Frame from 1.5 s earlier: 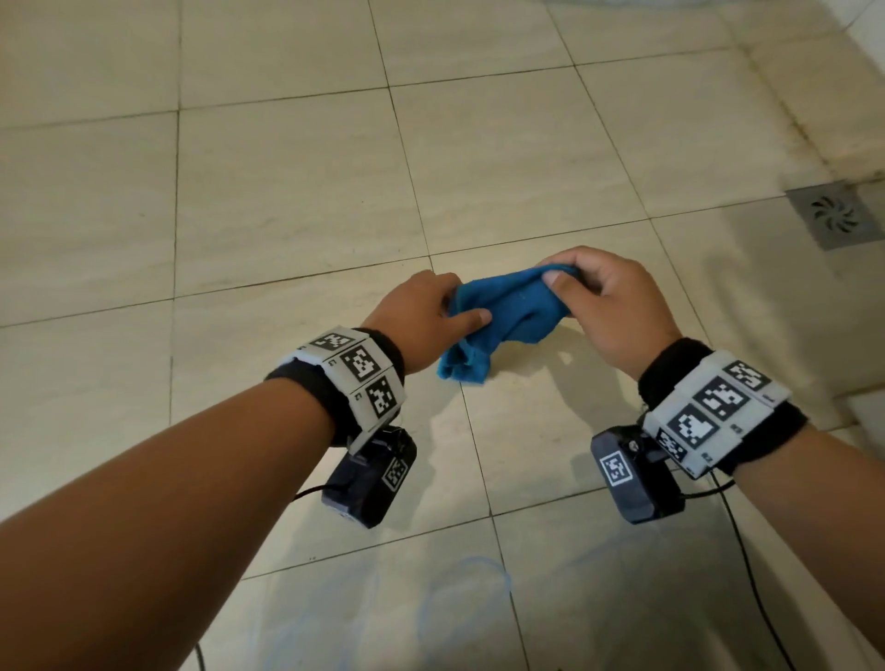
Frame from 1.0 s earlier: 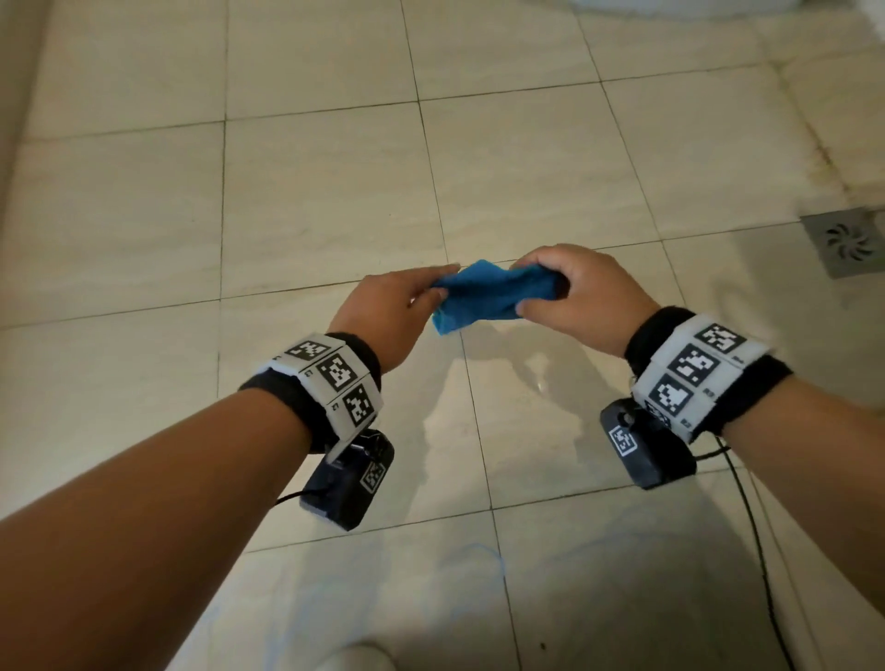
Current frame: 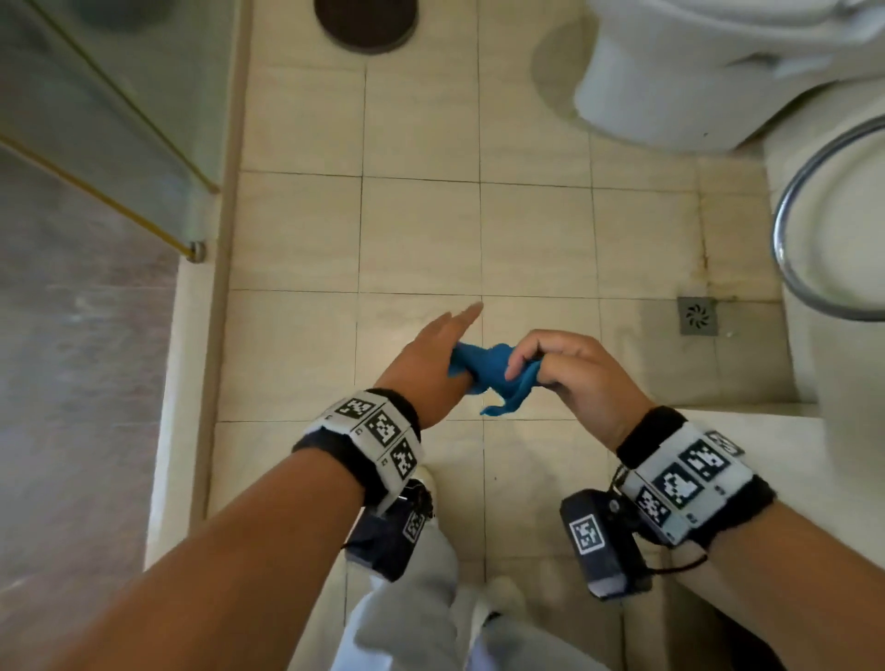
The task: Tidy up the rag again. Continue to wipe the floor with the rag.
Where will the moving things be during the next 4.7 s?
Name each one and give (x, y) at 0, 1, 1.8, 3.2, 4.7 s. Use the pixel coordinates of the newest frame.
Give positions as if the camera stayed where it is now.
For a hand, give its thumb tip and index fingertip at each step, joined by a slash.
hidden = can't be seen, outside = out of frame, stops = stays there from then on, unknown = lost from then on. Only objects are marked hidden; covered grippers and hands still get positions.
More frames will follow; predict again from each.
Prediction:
blue rag: (494, 374) (406, 614) outside (265, 470) (253, 445)
left hand: (473, 373)/(482, 316) (384, 613)/(367, 551) outside (280, 525)/(227, 486) (278, 526)/(227, 483)
right hand: (532, 372)/(510, 382) (414, 610)/(399, 587) outside (277, 478)/(266, 462) (270, 447)/(251, 439)

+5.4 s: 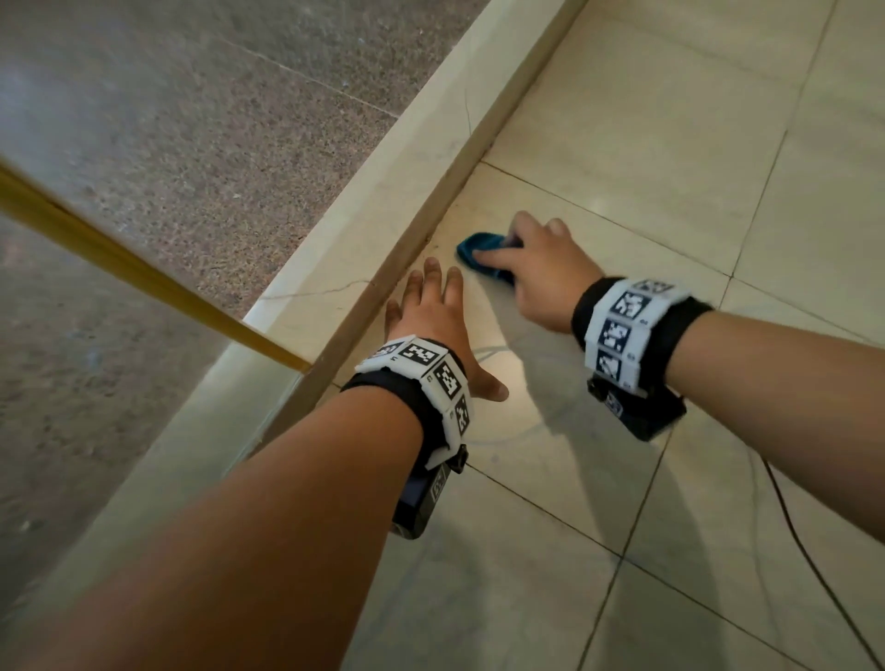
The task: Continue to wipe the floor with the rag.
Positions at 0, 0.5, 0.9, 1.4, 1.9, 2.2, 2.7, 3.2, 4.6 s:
blue rag: (484, 255) (531, 217) (518, 233) (517, 266) (449, 284) (480, 278) (505, 284) (568, 242) (554, 288)
left hand: (500, 393)/(451, 262) (499, 392)/(451, 262) (499, 393)/(450, 262) (500, 401)/(435, 275) (499, 410)/(427, 284) stops
right hand: (513, 265)/(475, 239) (552, 239)/(518, 212) (542, 257)/(507, 232) (540, 288)/(513, 250) (476, 307)/(443, 275) (509, 299)/(472, 268) (544, 293)/(497, 262) (586, 267)/(556, 234) (557, 299)/(558, 266)

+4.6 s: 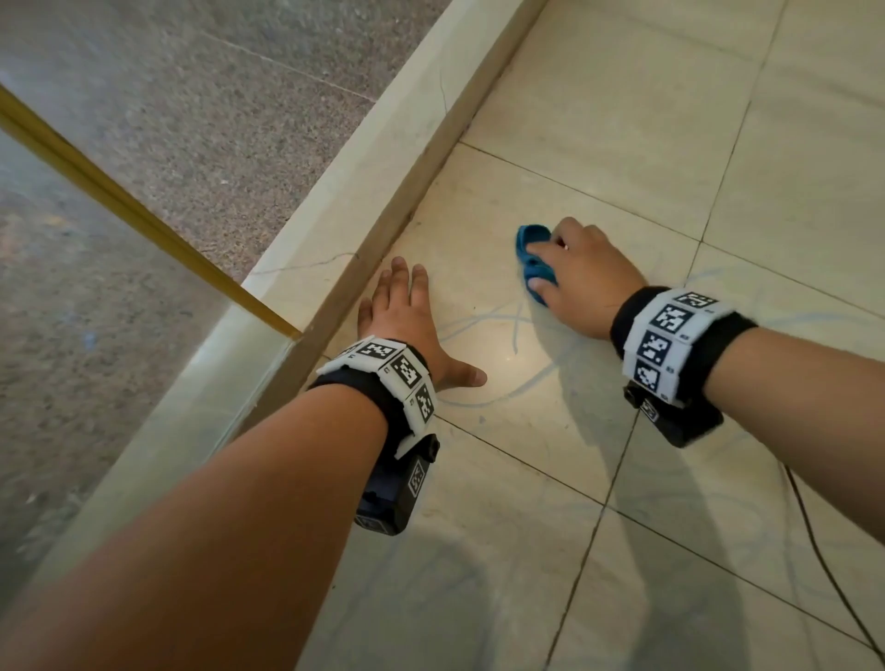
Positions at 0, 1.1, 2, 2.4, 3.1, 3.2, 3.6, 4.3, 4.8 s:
blue rag: (534, 259) (597, 235) (594, 276) (592, 286) (561, 252) (579, 235) (491, 267) (426, 278) (447, 267)
left hand: (481, 376)/(414, 259) (481, 375)/(415, 259) (479, 374)/(413, 260) (480, 375)/(413, 260) (481, 376)/(415, 260) (481, 376)/(415, 259) (487, 386)/(407, 270) (455, 404)/(379, 289) (456, 408)/(380, 290)
right hand: (536, 268)/(537, 238) (632, 254)/(594, 226) (628, 290)/(595, 261) (625, 295)/(586, 269) (582, 267)/(553, 240) (594, 257)/(569, 228) (508, 287)/(478, 258) (455, 281)/(415, 260) (469, 284)/(436, 258)

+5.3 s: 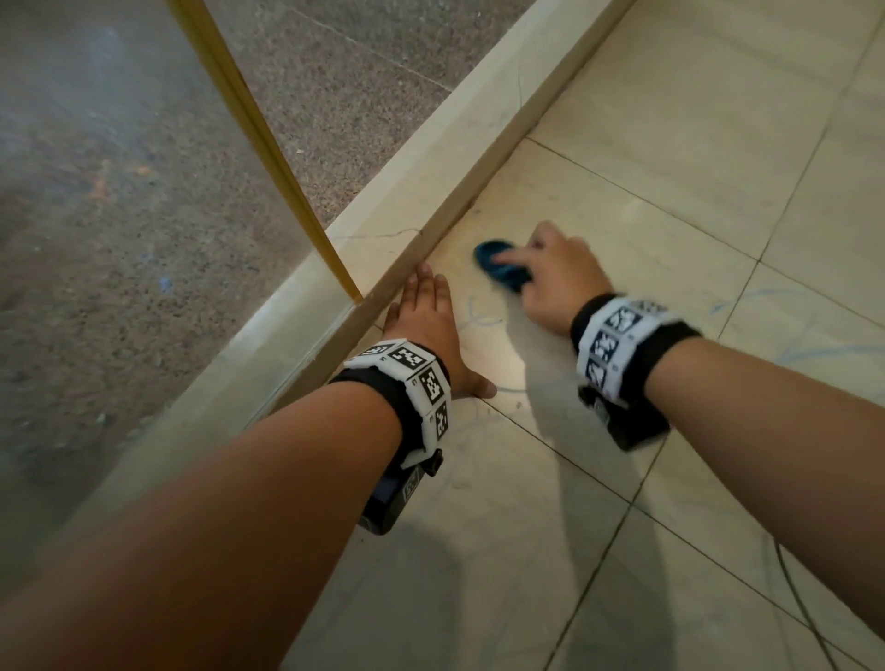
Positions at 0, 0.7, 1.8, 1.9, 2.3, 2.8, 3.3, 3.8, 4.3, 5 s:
blue rag: (501, 264) (487, 277) (457, 331) (454, 352) (482, 336) (489, 365) (556, 263) (555, 264) (547, 319) (533, 362)
left hand: (493, 388)/(433, 269) (482, 402)/(426, 284) (477, 407)/(425, 286) (477, 406)/(424, 286) (477, 406)/(425, 285) (484, 410)/(440, 284) (512, 400)/(488, 264) stops
right hand: (526, 278)/(493, 249) (503, 286)/(478, 264) (465, 347)/(438, 327) (462, 361)/(432, 345) (501, 342)/(469, 321) (504, 374)/(470, 351) (567, 277)/(548, 253) (565, 285)/(542, 255) (553, 338)/(532, 294) (542, 376)/(512, 343)

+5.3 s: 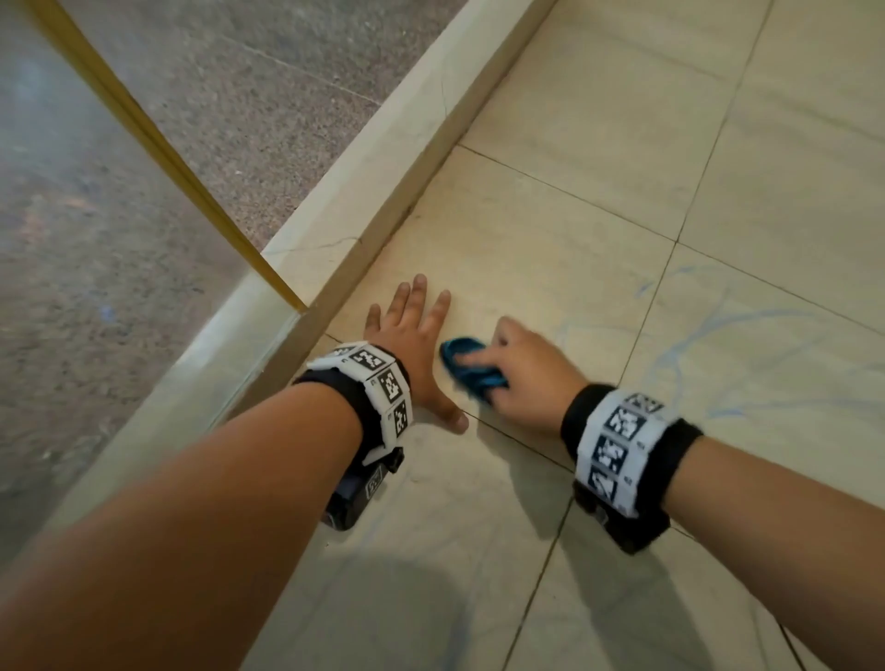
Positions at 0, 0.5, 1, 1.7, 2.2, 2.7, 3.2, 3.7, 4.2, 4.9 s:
blue rag: (470, 368) (490, 352) (508, 360) (560, 304) (563, 326) (616, 272) (628, 262) (567, 334) (540, 400) (559, 425)
left hand: (462, 425)/(443, 285) (461, 427)/(444, 290) (472, 419)/(450, 280) (507, 407)/(497, 272) (509, 407)/(499, 271) (508, 409)/(497, 272) (509, 407)/(498, 271) (522, 420)/(505, 292) (505, 442)/(506, 302) (505, 441)/(505, 303)
right hand: (477, 381)/(448, 349) (502, 360)/(471, 332) (513, 375)/(486, 341) (555, 322)/(549, 290) (574, 323)/(556, 300) (623, 275)/(610, 255) (628, 262)/(621, 242) (566, 340)/(552, 314) (547, 399)/(523, 373) (558, 430)/(535, 399)

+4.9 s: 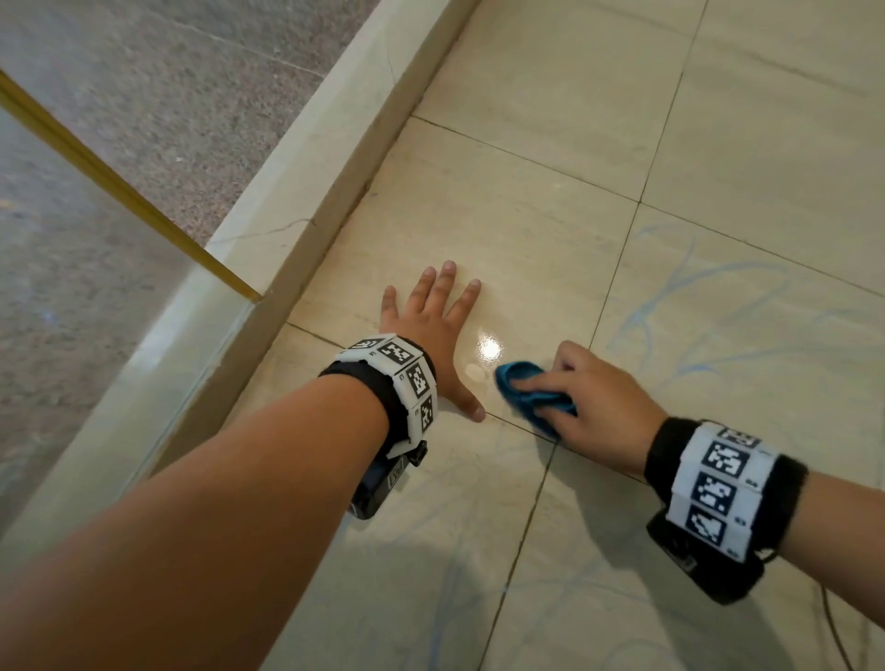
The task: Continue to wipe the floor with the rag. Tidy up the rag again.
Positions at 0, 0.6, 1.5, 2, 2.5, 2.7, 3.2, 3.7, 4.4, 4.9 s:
blue rag: (531, 396) (491, 389) (589, 266) (603, 227) (581, 322) (650, 294) (704, 238) (714, 223) (740, 246) (736, 236)
left hand: (479, 416)/(471, 277) (480, 417)/(471, 278) (527, 393)/(517, 257) (524, 396)/(521, 257) (536, 362)/(538, 243) (589, 318)/(602, 202) (674, 210)/(663, 204) (682, 205)/(686, 185) (675, 227)/(705, 190) (704, 253)/(702, 229)
right hand: (530, 400)/(505, 371) (491, 402)/(465, 376) (591, 266)/(578, 245) (603, 233)/(592, 216) (586, 305)/(570, 279) (663, 271)/(637, 266) (760, 200)/(713, 204) (766, 180)/(747, 201) (786, 245)/(782, 211) (795, 237)/(810, 172)

